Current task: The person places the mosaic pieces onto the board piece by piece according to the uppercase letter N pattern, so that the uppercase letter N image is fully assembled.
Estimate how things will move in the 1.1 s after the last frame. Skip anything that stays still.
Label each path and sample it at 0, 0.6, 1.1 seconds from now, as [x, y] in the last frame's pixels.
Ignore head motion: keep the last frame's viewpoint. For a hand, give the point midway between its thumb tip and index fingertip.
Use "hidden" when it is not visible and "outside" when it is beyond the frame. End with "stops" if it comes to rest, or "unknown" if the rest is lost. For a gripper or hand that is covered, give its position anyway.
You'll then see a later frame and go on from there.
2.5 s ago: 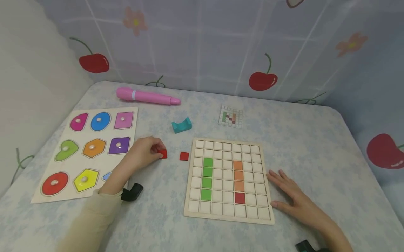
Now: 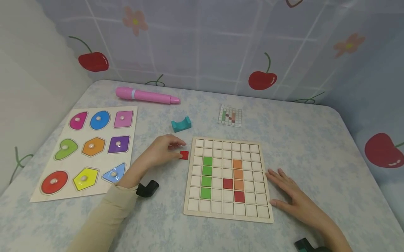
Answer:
red square mosaic tile: [184, 155] [183, 157] [212, 161]
left hand: [185, 151] [186, 156] [214, 157]

